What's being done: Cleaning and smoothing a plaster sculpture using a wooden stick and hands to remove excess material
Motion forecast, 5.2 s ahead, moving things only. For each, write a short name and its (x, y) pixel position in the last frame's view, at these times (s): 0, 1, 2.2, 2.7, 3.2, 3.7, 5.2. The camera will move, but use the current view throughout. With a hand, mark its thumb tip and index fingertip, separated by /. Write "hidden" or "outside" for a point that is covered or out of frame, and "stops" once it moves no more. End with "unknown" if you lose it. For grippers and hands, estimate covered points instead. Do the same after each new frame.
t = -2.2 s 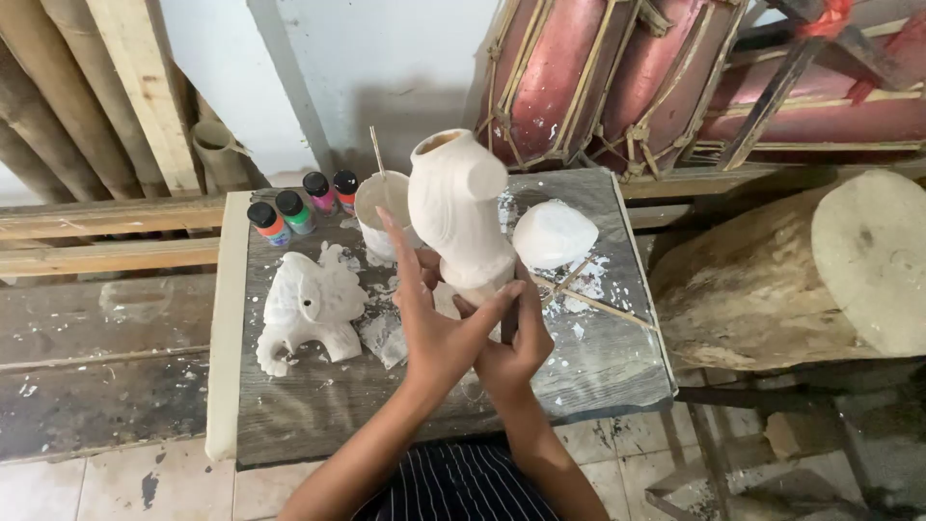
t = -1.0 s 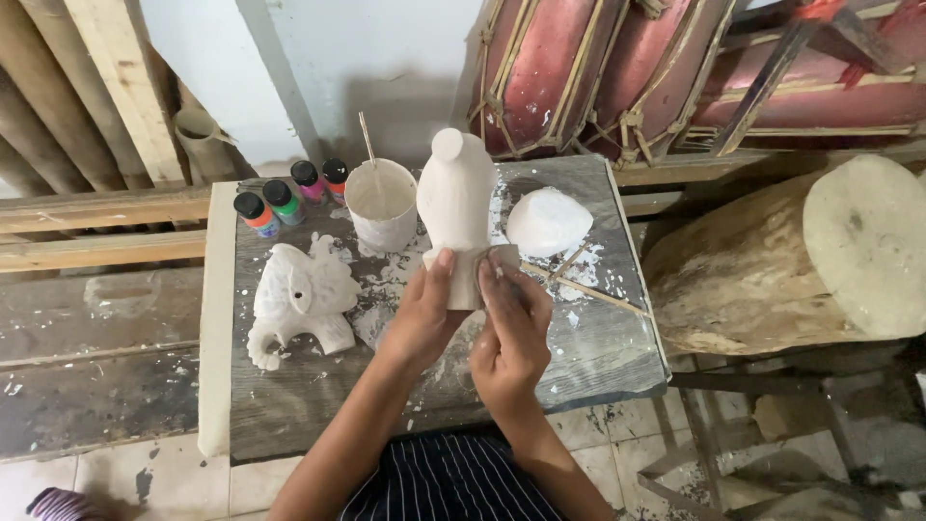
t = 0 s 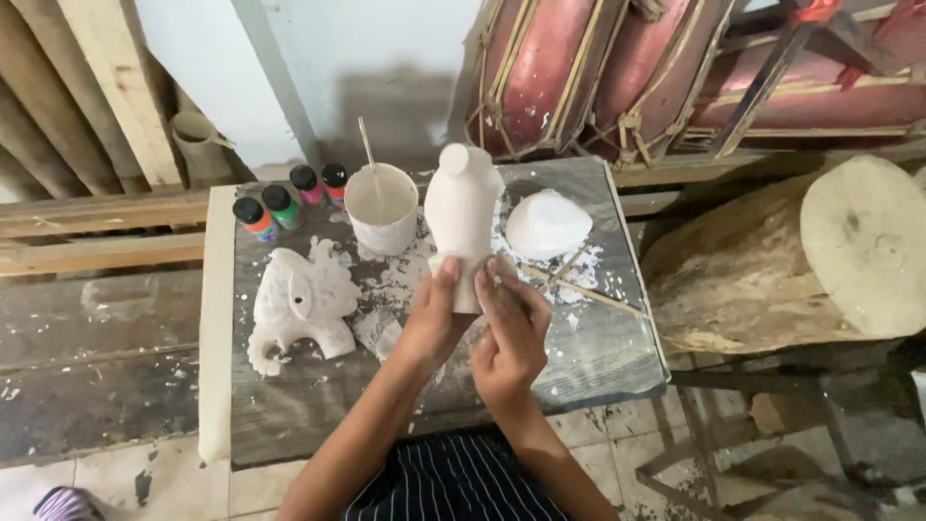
white plaster torso sculpture: (463, 224) (463, 222) (450, 211) (459, 212) (465, 209) (461, 220) (525, 247)
brown piece of sandpaper: (501, 272) (488, 275) (482, 273) (487, 277) (502, 259) (544, 264) (460, 339)
left hand: (460, 258)/(485, 272) (448, 255)/(487, 280) (464, 238)/(487, 260) (443, 245)/(486, 238) (448, 246)/(486, 246) (419, 247)/(484, 251) (459, 325)/(455, 305)
right hand: (501, 306)/(475, 279) (487, 311)/(488, 289) (481, 308)/(460, 282) (498, 315)/(476, 289) (501, 288)/(484, 264) (540, 274)/(539, 250) (489, 315)/(506, 282)

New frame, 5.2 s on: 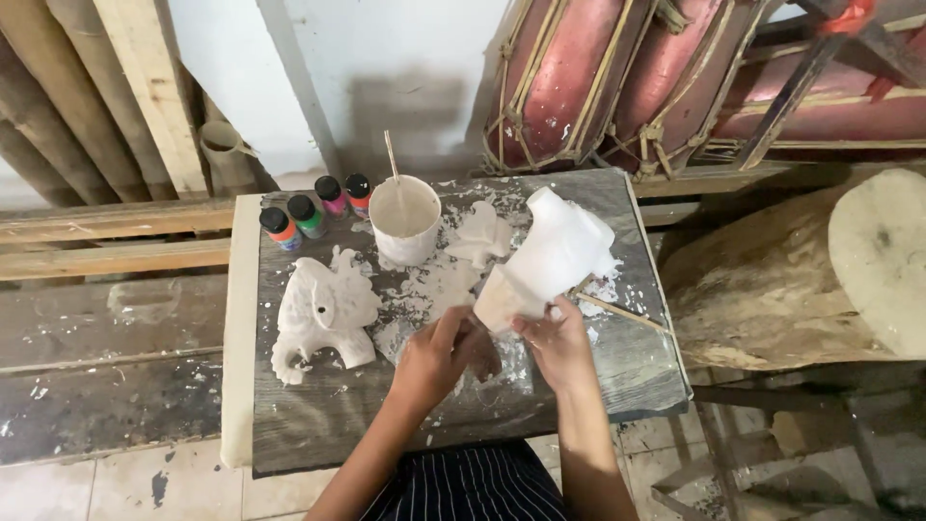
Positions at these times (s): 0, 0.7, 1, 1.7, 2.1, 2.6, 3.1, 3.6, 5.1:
white plaster torso sculpture: (547, 260) (710, 250) (686, 182) (617, 192) (621, 189) (626, 181) stops
brown piece of sandpaper: (480, 352) hidden hidden hidden hidden (486, 344) (477, 326) (477, 326) hidden
left hand: (479, 337)/(475, 317) (524, 336)/(522, 340) (522, 329)/(516, 338) (523, 323)/(527, 313) (517, 325)/(521, 318) (465, 308)/(480, 290) (512, 283)/(521, 242) (513, 347)/(523, 298) (502, 363)/(506, 316)
right hand: (509, 327)/(527, 294) (634, 281)/(680, 252) (631, 217)/(660, 192) (599, 230)/(617, 216) (602, 234)/(622, 210) (658, 281)/(646, 282) (504, 285)/(494, 244) (519, 322)/(531, 240) (606, 286)/(556, 230)

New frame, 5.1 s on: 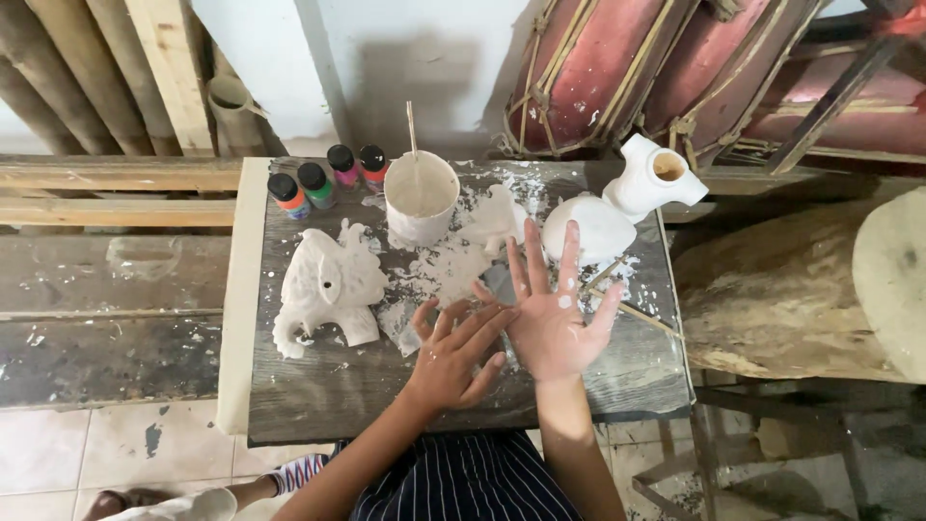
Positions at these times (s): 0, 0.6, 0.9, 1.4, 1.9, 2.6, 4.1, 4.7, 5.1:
left hand: (506, 359)/(514, 311) (502, 365)/(509, 314) (501, 372)/(510, 322) (504, 367)/(505, 330) (482, 340)/(475, 330) (491, 330)/(480, 323) (461, 301)/(458, 291) (462, 309)/(464, 313) (471, 305)/(467, 305)
right hand: (624, 291)/(577, 227) (598, 301)/(552, 233) (595, 310)/(557, 237) (570, 321)/(530, 249) (503, 383)/(449, 290) (567, 345)/(506, 258) (505, 305)/(466, 222) (512, 316)/(506, 224) (566, 286)/(537, 218)

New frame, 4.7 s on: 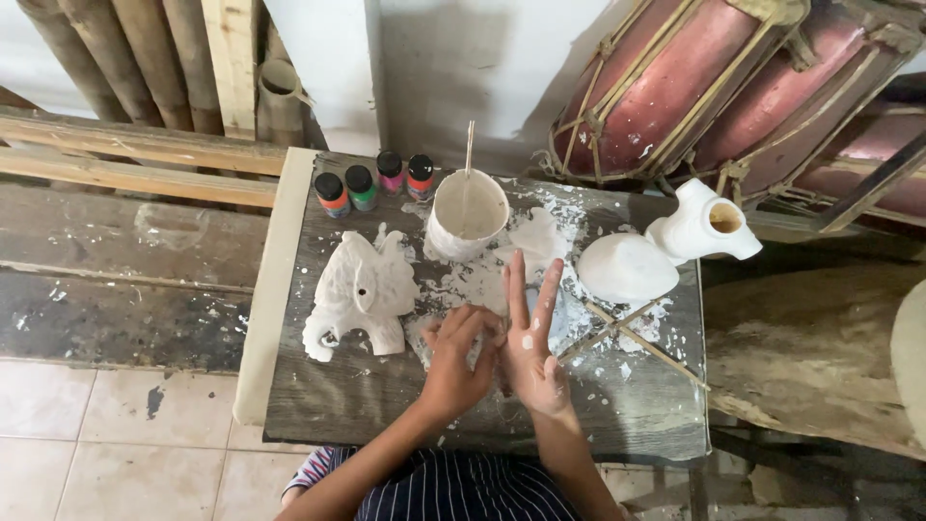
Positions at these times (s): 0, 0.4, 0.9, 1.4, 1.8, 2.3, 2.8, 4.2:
white plaster-coated cup: (467, 214) (467, 214) (467, 214) (467, 214) (467, 214) (467, 214) (470, 258) (474, 259)
left hand: (495, 337)/(498, 342) (504, 333)/(500, 332) (510, 343)/(501, 352) (509, 352)/(507, 348) (506, 339)/(499, 337) (473, 273)/(416, 204) (488, 296)/(454, 242) (492, 293)/(459, 253)
right hand: (557, 362)/(556, 262) (614, 338)/(591, 261) (622, 356)/(587, 269) (604, 382)/(578, 278) (496, 416)/(492, 289) (491, 238)/(489, 221) (491, 279)/(491, 273) (491, 258)/(501, 262)

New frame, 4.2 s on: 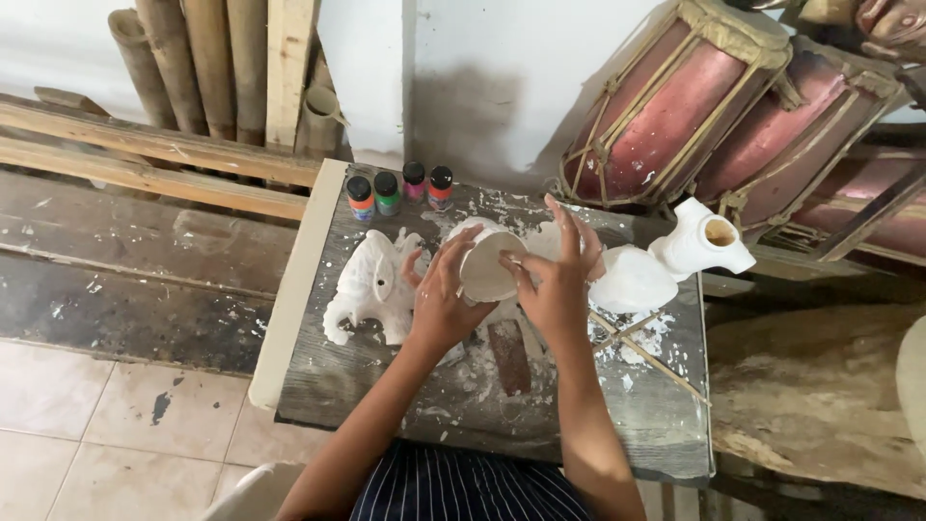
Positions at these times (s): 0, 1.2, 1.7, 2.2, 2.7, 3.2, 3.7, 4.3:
white plaster-coated cup: (486, 260) (476, 226) stops
thin plaster-coated wooden stick: hidden (558, 238) (452, 290) (419, 281) (415, 263) (419, 286) (411, 283) (400, 312)
left hand: (501, 290)/(472, 247) (489, 282)/(430, 191) (362, 321)/(291, 297) (351, 327)/(304, 290) (348, 329)/(314, 285) (332, 325)/(309, 280) (331, 327)/(310, 278) (330, 334)/(313, 281)
right hand: (501, 256)/(510, 262) (598, 258)/(583, 250) (495, 295)/(483, 294) (452, 282)/(435, 282) (447, 267)/(432, 267) (457, 281)/(441, 286) (441, 286)/(428, 285) (420, 316)/(410, 318)

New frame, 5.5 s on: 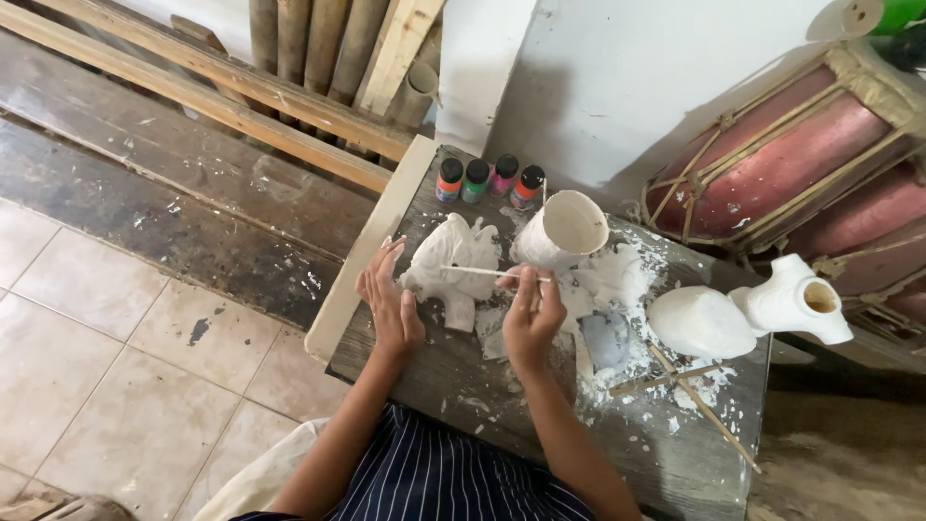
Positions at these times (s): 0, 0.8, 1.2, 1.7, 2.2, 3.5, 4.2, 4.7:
thin plaster-coated wooden stick: (496, 274) (487, 280) (480, 254) (488, 269) (469, 290) (483, 253) (491, 252) (482, 293)
right hand: (528, 276)/(512, 277) (519, 281)/(503, 284) (501, 258)/(487, 264) (518, 267)/(500, 272) (487, 293)/(474, 295) (504, 256)/(489, 261) (522, 244)/(506, 250) (506, 296)/(492, 299)

